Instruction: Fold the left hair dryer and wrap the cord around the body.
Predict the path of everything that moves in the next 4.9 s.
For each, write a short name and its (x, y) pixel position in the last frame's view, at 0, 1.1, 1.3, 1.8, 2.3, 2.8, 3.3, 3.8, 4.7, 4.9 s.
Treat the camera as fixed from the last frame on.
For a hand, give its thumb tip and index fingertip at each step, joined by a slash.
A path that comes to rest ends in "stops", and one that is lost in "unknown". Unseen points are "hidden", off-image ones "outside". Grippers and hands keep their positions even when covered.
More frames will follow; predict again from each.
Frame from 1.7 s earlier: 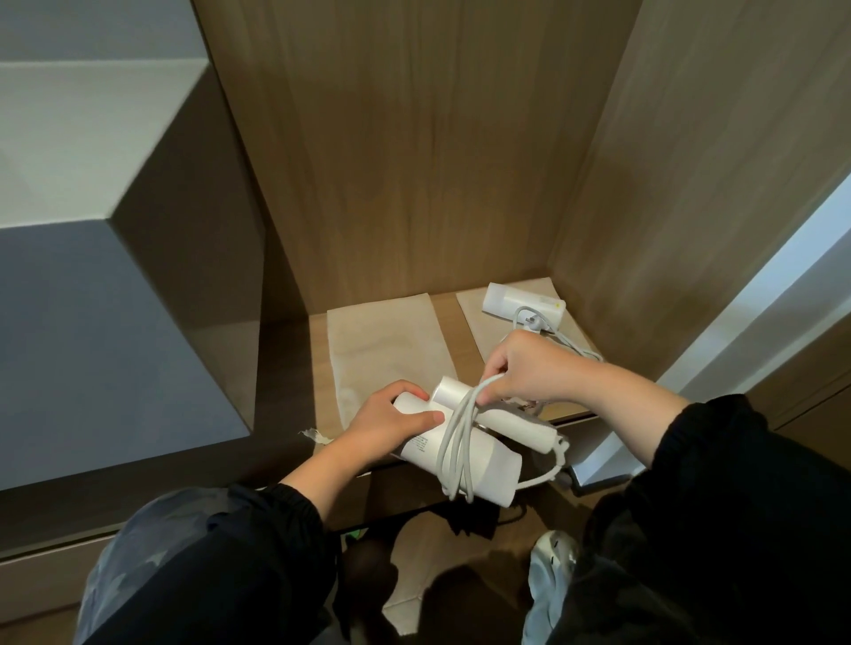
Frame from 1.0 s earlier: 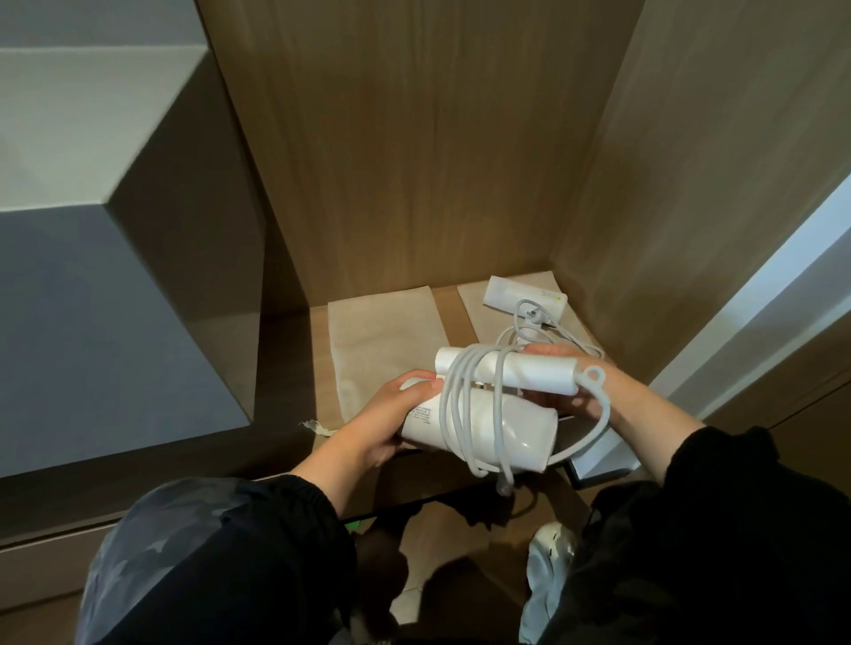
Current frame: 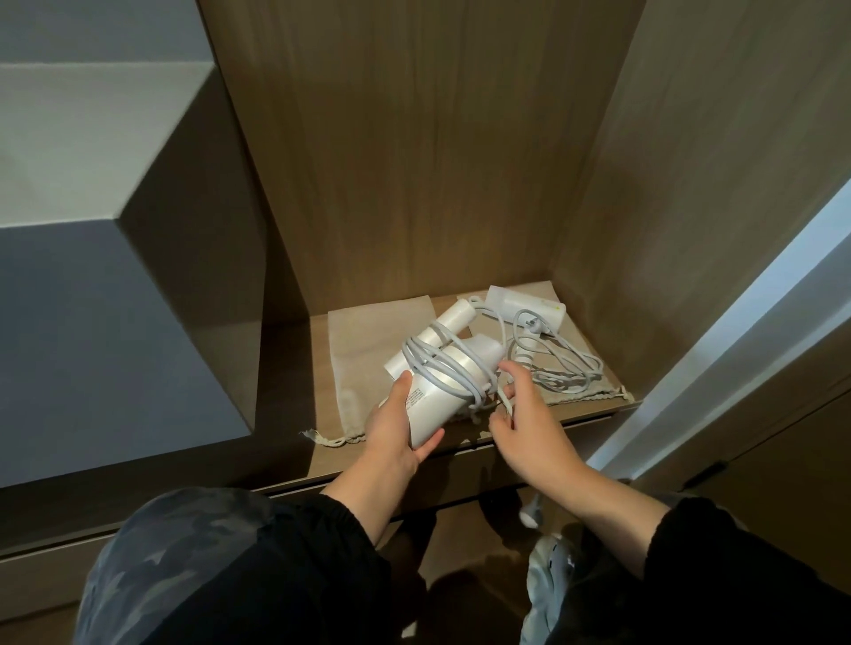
white folding hair dryer: (445, 375) (449, 382) (442, 388) (467, 401) (469, 406) (475, 416) (472, 405) (478, 403) (473, 393) (472, 392)
left hand: (412, 372)/(414, 389) (418, 373)/(397, 380) (412, 377)/(388, 381) (444, 392)/(417, 380) (452, 397)/(428, 381) (442, 395)/(431, 396) (435, 391)/(432, 405) (441, 389)/(443, 408) (446, 389)/(462, 416) (445, 388)/(460, 416)
right hand: (490, 409)/(493, 359) (494, 434)/(475, 374) (490, 421)/(469, 392) (505, 398)/(501, 375) (490, 407)/(481, 377) (519, 386)/(514, 381) (531, 376)/(529, 374) (532, 366)/(520, 363) (529, 358)/(514, 346) (520, 357)/(512, 358)

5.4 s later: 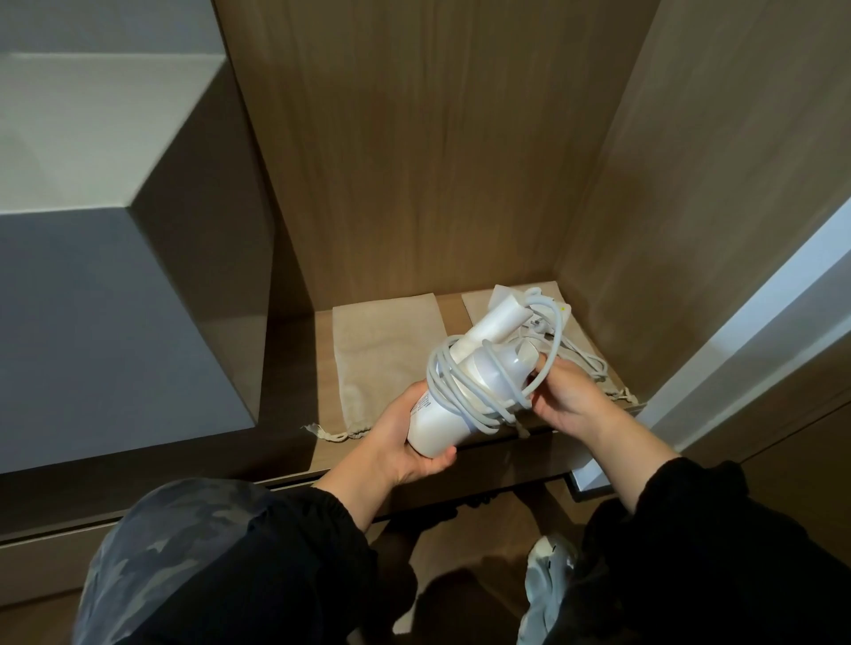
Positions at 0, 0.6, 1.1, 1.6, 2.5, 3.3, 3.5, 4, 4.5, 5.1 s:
white folding hair dryer: (472, 383) (464, 381) (471, 408) (464, 406) (478, 437) (475, 452) (476, 461) (473, 472) (474, 462) (472, 469)
left hand: (445, 380)/(462, 403) (434, 371)/(441, 387) (438, 385)/(438, 403) (432, 387)/(431, 408) (453, 399)/(449, 415) (462, 420)/(473, 401) (468, 433)/(484, 407) (473, 449)/(483, 426) (479, 450)/(482, 419) (496, 460)/(492, 409)
right hand: (513, 354)/(500, 352) (528, 365)/(504, 353) (488, 413)/(472, 369) (513, 363)/(502, 338) (487, 406)/(495, 387) (486, 427)/(478, 391) (484, 436)/(476, 396) (477, 444)/(469, 400) (489, 438)/(473, 408) (495, 437)/(475, 392)

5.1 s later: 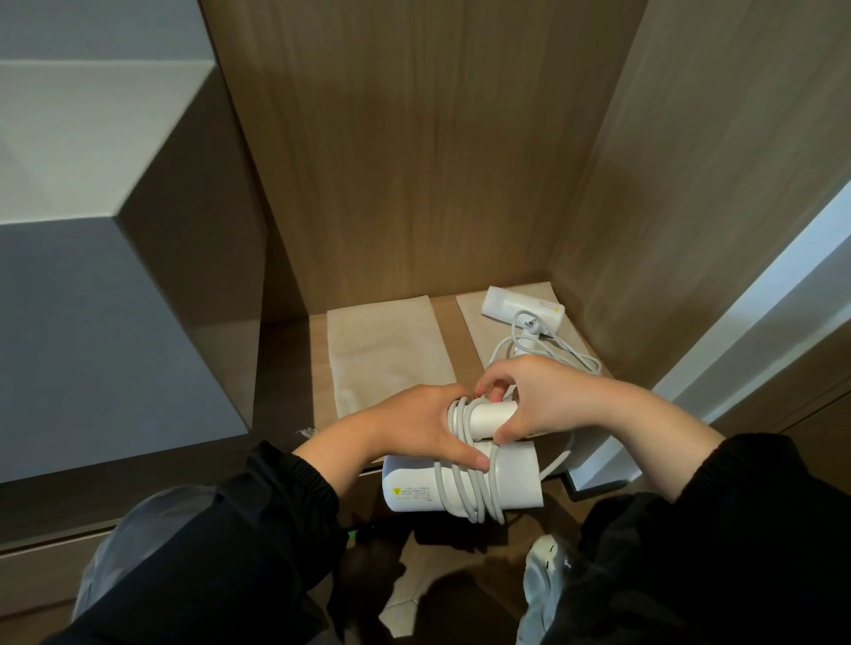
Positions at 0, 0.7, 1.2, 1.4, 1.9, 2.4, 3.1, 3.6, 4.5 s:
white folding hair dryer: (467, 471) (471, 452) (478, 450) (478, 438) (479, 424) (472, 401) (471, 396) (465, 388) (472, 402)
left hand: (490, 462)/(486, 411) (477, 427)/(480, 394) (475, 419)/(485, 391) (476, 412)/(480, 389) (472, 395)/(478, 390) (465, 376)/(458, 367) (462, 371)/(451, 359) (458, 361)/(445, 357) (462, 372)/(444, 369)
right hand: (490, 439)/(469, 394) (532, 336)/(502, 365) (513, 413)/(481, 399) (513, 398)/(491, 394) (494, 397)/(486, 400) (524, 323)/(513, 327) (484, 368)/(474, 373) (483, 363)/(465, 365) (483, 372)/(466, 378)

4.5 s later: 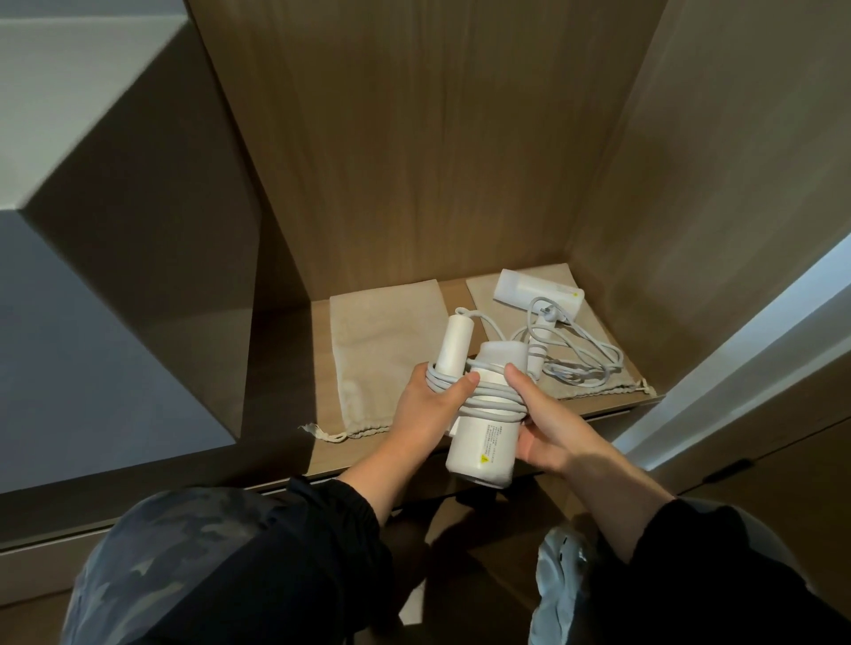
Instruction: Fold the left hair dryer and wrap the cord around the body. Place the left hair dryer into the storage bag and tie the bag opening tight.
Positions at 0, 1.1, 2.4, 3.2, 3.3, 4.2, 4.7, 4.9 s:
white folding hair dryer: (484, 402) (488, 412) (482, 504) (492, 487) (493, 486) (498, 470) (498, 466) (491, 476)
beige drawstring cloth bag: (390, 351) (390, 351) (400, 370) (421, 389) (419, 391) (424, 392) (427, 400) (416, 401)
left hand: (474, 369)/(453, 365) (396, 420)/(392, 423) (425, 403)/(428, 406) (457, 435)/(459, 427) (461, 439)/(464, 434) (438, 442)/(437, 420) (435, 464)/(439, 466) (444, 463)/(445, 444)
right hand: (496, 370)/(478, 375) (504, 380)/(491, 391) (497, 453)/(485, 479) (501, 442)/(481, 466) (502, 441)/(481, 465) (512, 430)/(496, 449) (509, 426)/(497, 442) (496, 434)/(491, 441)

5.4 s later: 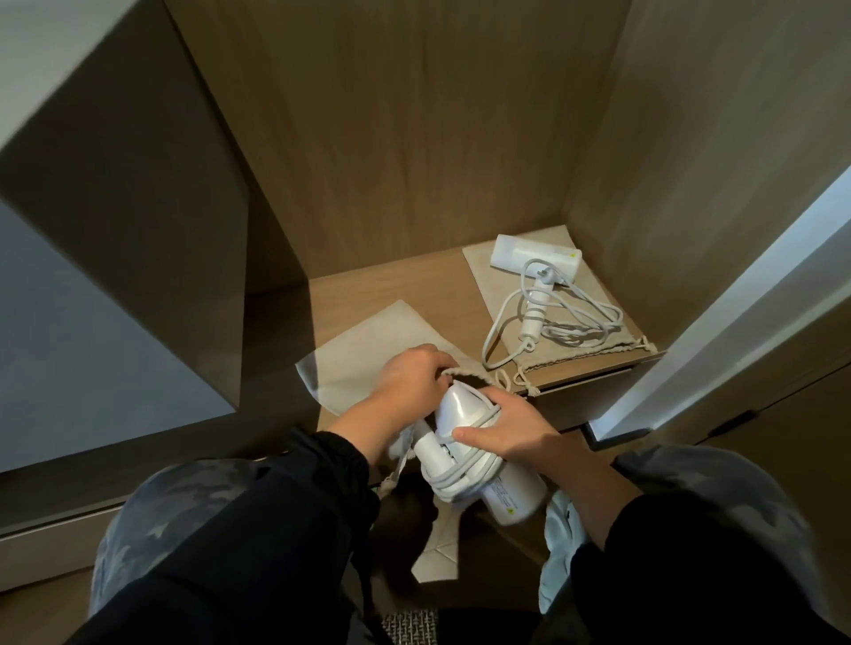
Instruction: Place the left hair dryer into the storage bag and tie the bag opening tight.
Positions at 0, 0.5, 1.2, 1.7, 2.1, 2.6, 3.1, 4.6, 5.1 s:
white folding hair dryer: (468, 455) (465, 410) (456, 385) (452, 386) (435, 383) (418, 378) (414, 376) (396, 351) (385, 347)
beige drawstring cloth bag: (375, 362) (378, 345) (406, 319) (401, 325) (394, 318) (403, 309) (403, 309) (405, 293) (403, 292)
left hand: (449, 366)/(458, 358) (434, 371)/(453, 362) (398, 370)/(387, 380) (401, 401)/(394, 400) (386, 388)/(392, 398) (427, 385)/(371, 354) (423, 423)/(393, 356) (395, 377)/(368, 342) (376, 368)/(372, 354)
right hand: (449, 430)/(458, 402) (465, 369)/(453, 378) (467, 350)/(454, 363) (463, 351)/(458, 372) (445, 345)/(447, 370) (428, 346)/(428, 369) (419, 348)/(418, 371) (447, 337)/(446, 354) (454, 343)/(453, 343)

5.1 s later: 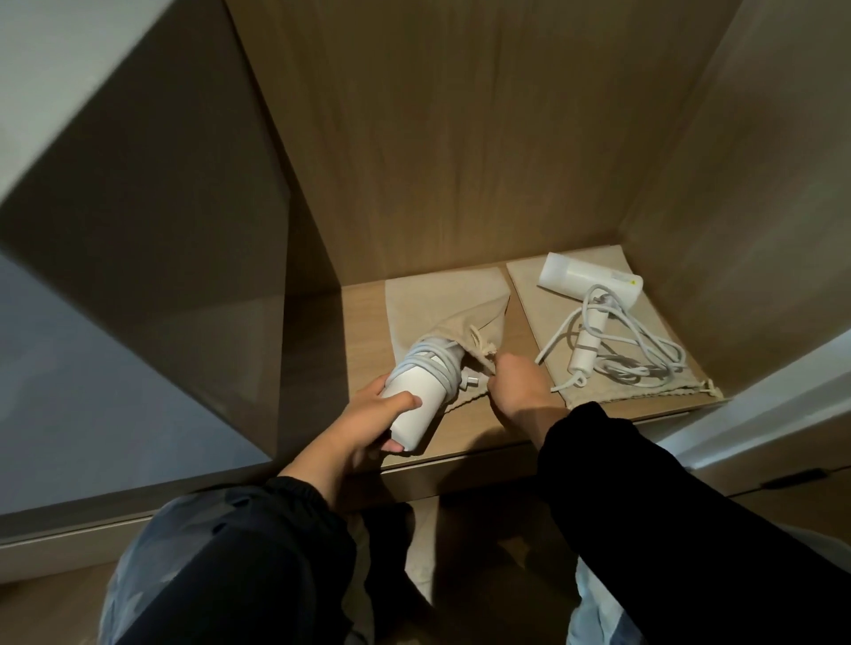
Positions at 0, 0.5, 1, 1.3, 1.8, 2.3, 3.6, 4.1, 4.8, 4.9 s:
white folding hair dryer: (427, 375) (440, 373) (454, 384) (452, 396) (456, 408) (467, 397) (471, 352) (492, 320) hidden hidden
beige drawstring cloth bag: (447, 313) (454, 317) (456, 325) (452, 330) (459, 336) (463, 334) (475, 313) (492, 340) (498, 365) (503, 365)
left hand: (417, 399)/(411, 380) (447, 399)/(420, 361) (460, 421)/(422, 364) (474, 404)/(427, 378) (449, 445)/(432, 385) (468, 393)/(440, 400) (450, 340)/(443, 345) (442, 277)/(446, 296) (391, 265)/(411, 256) (388, 250)/(405, 240)
right hand: (499, 373)/(497, 371) (497, 402)/(508, 412) (502, 385)/(510, 390) (496, 402)/(501, 410) (498, 401)/(506, 409) (498, 407)/(495, 414) (503, 359)/(486, 358) (564, 305)/(539, 315) (635, 258)/(630, 274) (651, 255)/(639, 272)

